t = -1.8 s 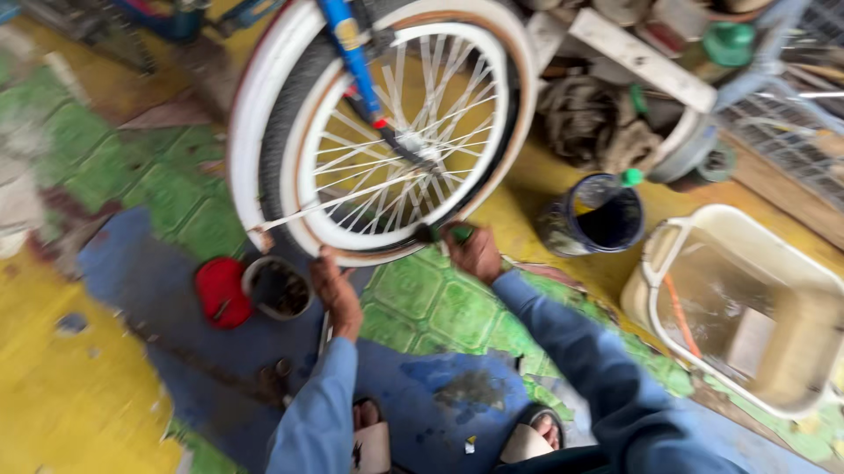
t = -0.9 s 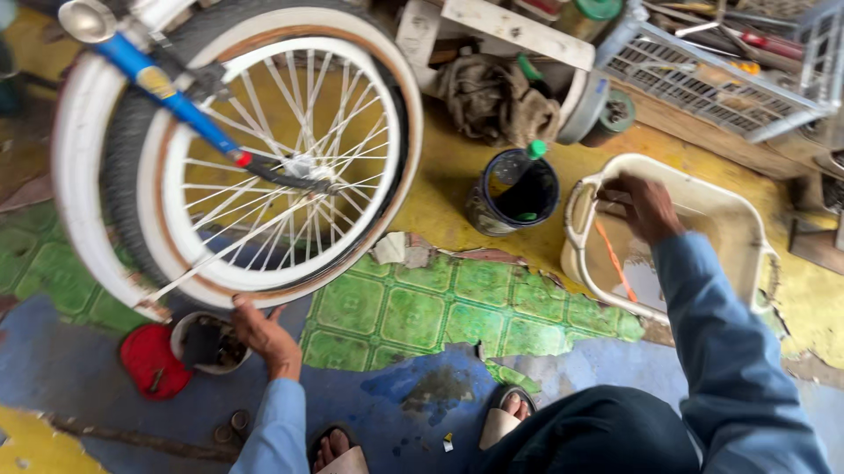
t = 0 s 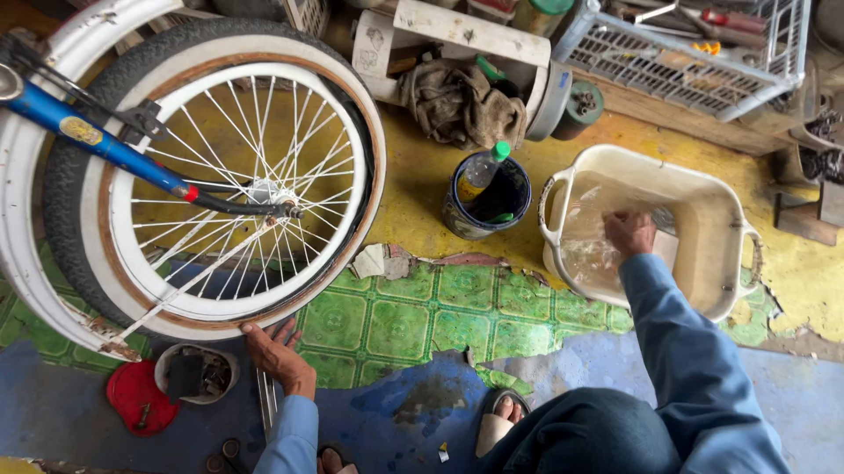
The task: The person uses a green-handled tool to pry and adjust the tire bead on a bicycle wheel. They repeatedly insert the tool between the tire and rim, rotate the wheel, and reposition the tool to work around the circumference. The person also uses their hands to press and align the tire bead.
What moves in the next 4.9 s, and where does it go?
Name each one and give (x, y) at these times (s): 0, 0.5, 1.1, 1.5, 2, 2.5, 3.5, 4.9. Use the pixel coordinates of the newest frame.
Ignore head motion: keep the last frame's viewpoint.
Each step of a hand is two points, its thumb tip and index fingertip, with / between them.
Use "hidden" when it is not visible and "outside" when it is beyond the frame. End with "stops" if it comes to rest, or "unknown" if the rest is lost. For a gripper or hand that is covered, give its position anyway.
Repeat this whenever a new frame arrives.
green-handled brush: (502, 219) (502, 219) (502, 219) (502, 219) (502, 219) (444, 235) (333, 266) (367, 242)
clear plastic cup: (620, 237) (607, 214) (625, 196) (540, 180) (632, 206) (616, 223) (562, 278) (562, 278)
bicycle front wheel with whitewall tire: (227, 178) (236, 174) (245, 174) (249, 174) (250, 174) (261, 172) stops
left hand: (246, 329)/(253, 319) (249, 320)/(258, 315) (266, 313)/(266, 310) (269, 310)/(274, 311) (281, 304)/(270, 309) (276, 307)/(263, 306) (225, 324)/(213, 311) (254, 306)/(240, 303)
right hand: (600, 207)/(604, 210) (577, 215)/(610, 185) (603, 212)/(633, 180) (560, 194)/(553, 156) (601, 217)/(619, 196) (508, 203)/(519, 192) (348, 261)/(341, 257) (372, 242)/(367, 237)

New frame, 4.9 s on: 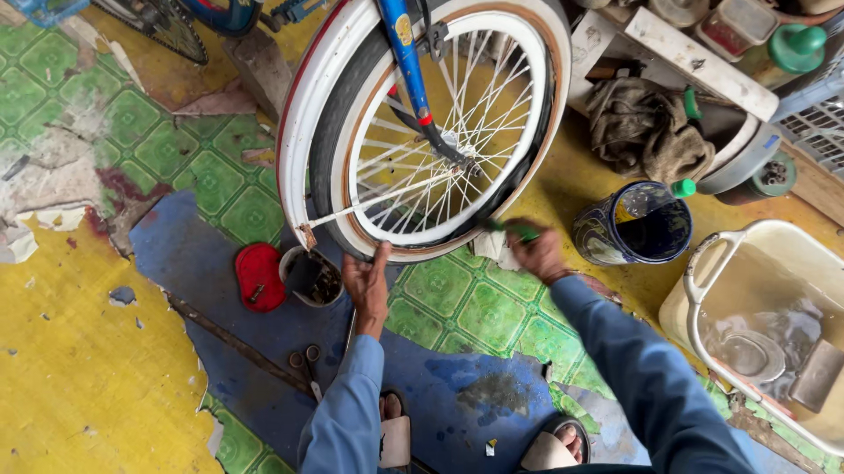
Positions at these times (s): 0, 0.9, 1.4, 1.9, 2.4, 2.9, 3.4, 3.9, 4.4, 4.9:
green-handled brush: (514, 229) (673, 180) (673, 193) (526, 47) (566, 164) (571, 168) (532, 207) (518, 239) (654, 230) (624, 242)
left hand: (385, 245)/(372, 237) (378, 249)/(356, 236) (388, 253)/(379, 280) (391, 253)/(384, 267) (392, 250)/(375, 282) (393, 254)/(377, 284) (392, 257)/(376, 287) (396, 252)/(387, 267) (389, 242)/(366, 225) (392, 242)/(376, 228)
right hand: (505, 232)/(502, 224) (646, 180)/(654, 188) (656, 191)/(665, 188) (525, 60)/(522, 49) (560, 160)/(554, 165) (554, 168)/(557, 162) (529, 215)/(526, 204) (509, 244)/(514, 239) (646, 225)/(675, 220) (428, 113)/(434, 108)

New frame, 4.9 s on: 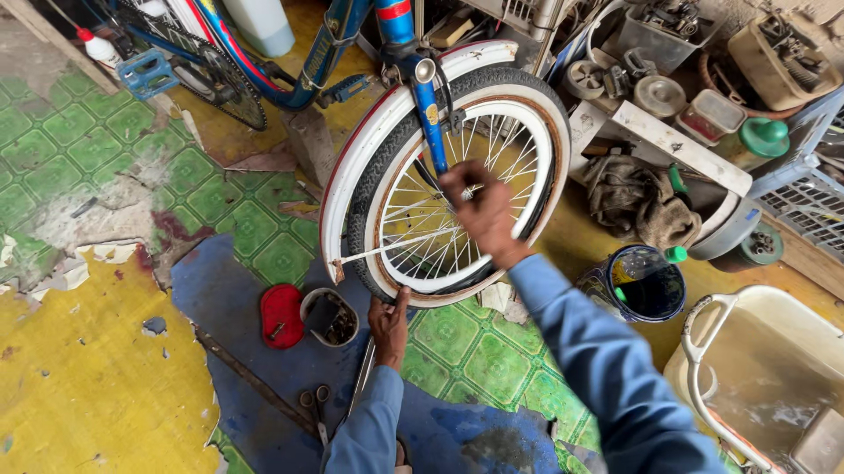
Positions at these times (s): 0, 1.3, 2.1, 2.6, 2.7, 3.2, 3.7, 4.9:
green-handled brush: (620, 294) (620, 294) (659, 270) (426, 281) (425, 282) (421, 291) (631, 268) (617, 294)
left hand: (407, 289)/(393, 276) (383, 269)/(350, 258) (387, 277)/(348, 270) (408, 294)/(365, 293) (408, 295)/(367, 294) (370, 295)/(370, 285) (394, 291)/(350, 274) (390, 293)/(366, 278)
right hand: (446, 178)/(451, 174) (477, 247)/(488, 225) (648, 272)/(644, 260) (431, 284)/(427, 274) (428, 287)/(422, 277) (428, 301)/(423, 290) (616, 270)/(617, 265) (417, 328)/(422, 305)

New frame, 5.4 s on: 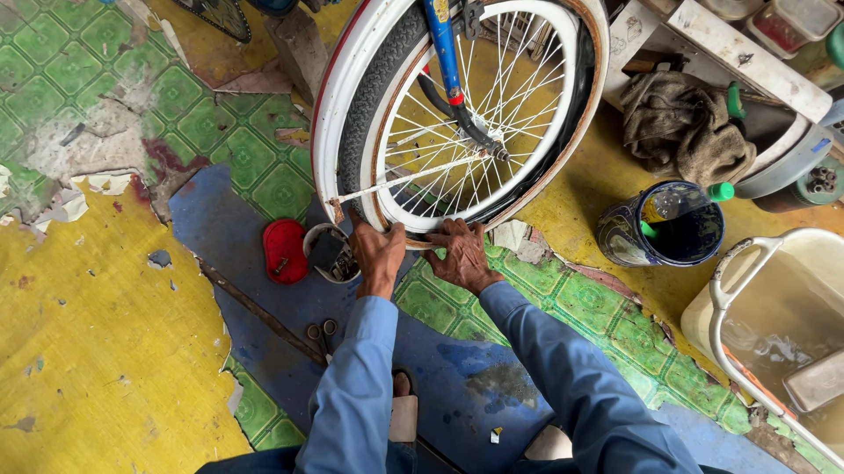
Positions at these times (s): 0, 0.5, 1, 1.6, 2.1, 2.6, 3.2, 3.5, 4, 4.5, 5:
left hand: (397, 223)/(353, 205) (394, 227)/(366, 215) (400, 226)/(385, 209) (397, 200)/(379, 210) (391, 211)/(383, 228) (379, 211)/(353, 204) (384, 210)/(360, 200) (388, 208)/(370, 195) (383, 207)/(390, 205) (391, 201)/(395, 199) (385, 200)/(387, 191)
right hand: (426, 258)/(429, 242) (425, 250)/(434, 217) (402, 244)/(404, 216) (400, 236)/(407, 212) (411, 238)/(419, 215) (412, 240)/(416, 217) (396, 145)/(405, 132) (396, 139)/(406, 137) (394, 140)/(401, 136) (388, 125)/(415, 138) (385, 118)/(411, 137)

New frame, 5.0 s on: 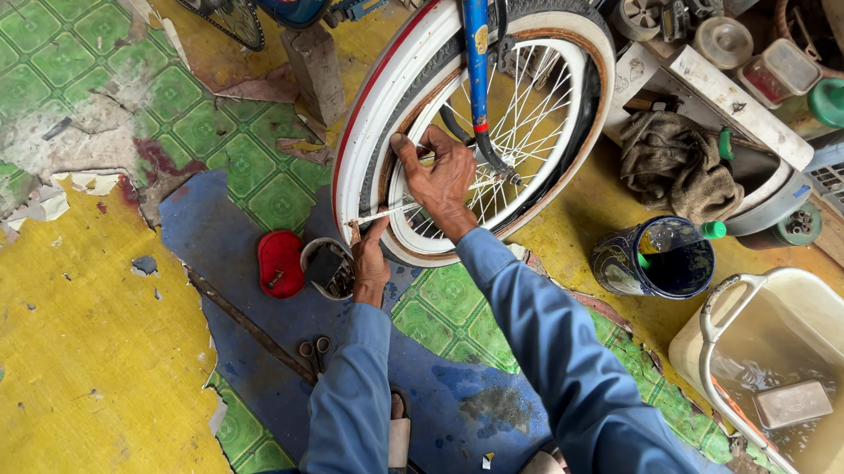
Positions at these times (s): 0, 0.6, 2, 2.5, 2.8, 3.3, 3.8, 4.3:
left hand: (381, 215)/(382, 207) (392, 222)/(391, 227) (383, 224)/(384, 226) (383, 221)/(382, 238) (398, 220)/(398, 215) (412, 241)/(383, 222) (417, 250)/(411, 254) (417, 247)/(394, 253)
right hand: (393, 136)/(415, 156) (439, 255)/(443, 237) (457, 268)/(457, 254) (439, 264)/(444, 237) (438, 265)/(443, 241) (422, 261)/(439, 246) (434, 276)/(448, 251) (434, 276)/(444, 256)

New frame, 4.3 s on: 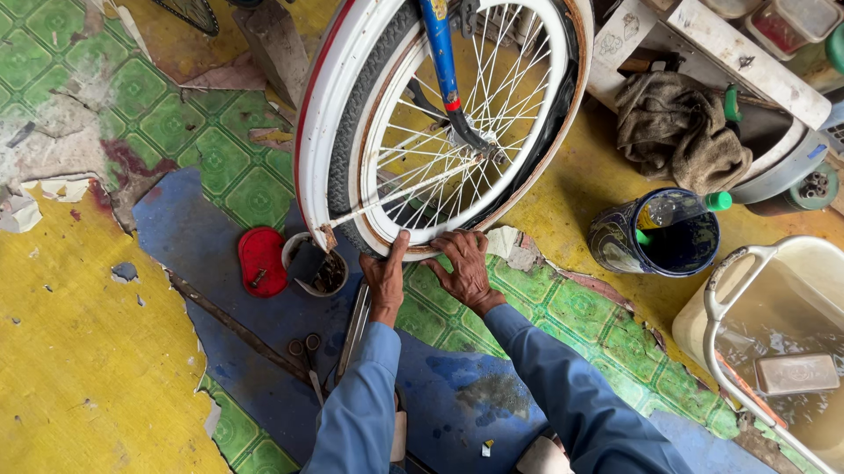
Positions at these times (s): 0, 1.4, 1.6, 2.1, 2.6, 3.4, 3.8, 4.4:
metal tire levers: (355, 329) (355, 329) (355, 329) (355, 329) hidden hidden (358, 306) hidden
left hand: (404, 235)/(382, 241) (387, 232)/(382, 220) (401, 235)/(391, 224) (407, 234)/(401, 233) (408, 245)/(400, 235) (405, 250)/(387, 221) (403, 251)/(395, 231) (413, 250)/(394, 220)
right hand: (424, 264)/(433, 243) (397, 247)/(414, 227) (414, 265)/(435, 232) (437, 258)/(442, 238) (430, 260)/(435, 234) (420, 252)/(431, 220) (380, 337)/(359, 326) (345, 320)/(363, 314)

